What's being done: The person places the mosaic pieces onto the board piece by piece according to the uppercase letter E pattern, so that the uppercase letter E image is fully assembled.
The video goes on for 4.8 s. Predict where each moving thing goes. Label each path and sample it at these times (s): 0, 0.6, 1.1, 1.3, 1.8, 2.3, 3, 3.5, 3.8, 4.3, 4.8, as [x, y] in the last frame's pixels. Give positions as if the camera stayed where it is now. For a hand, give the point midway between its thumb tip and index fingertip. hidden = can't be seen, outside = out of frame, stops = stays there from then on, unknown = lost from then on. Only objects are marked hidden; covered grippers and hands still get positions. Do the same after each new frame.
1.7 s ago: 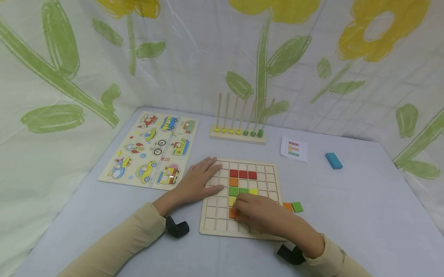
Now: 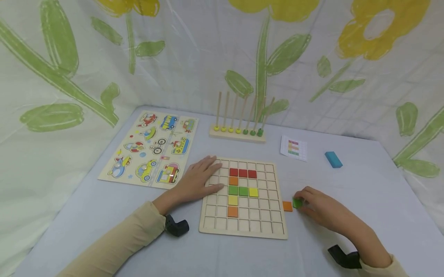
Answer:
green square tile: [297, 203] [278, 198] [253, 211] [248, 213] [244, 213] stops
orange square tile: [287, 206] [287, 206] [287, 206] [287, 206] [287, 206] [287, 206] [287, 206] [287, 206] [288, 205] [287, 204] [268, 206]
right hand: [294, 206] [277, 203] [251, 216] [246, 218] [242, 218] [241, 217] [256, 209] [284, 211] [284, 209] [284, 208] [265, 211]

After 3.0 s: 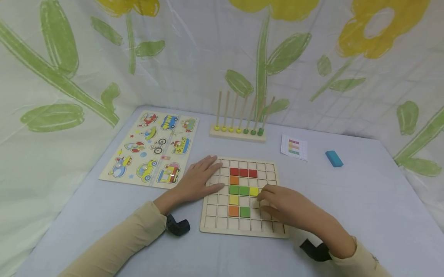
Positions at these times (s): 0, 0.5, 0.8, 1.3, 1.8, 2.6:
orange square tile: [288, 205] [288, 206] [289, 205] [288, 203] [268, 206] [256, 212]
right hand: [256, 209] [284, 210] [285, 209] [285, 208] [266, 210] [253, 216]

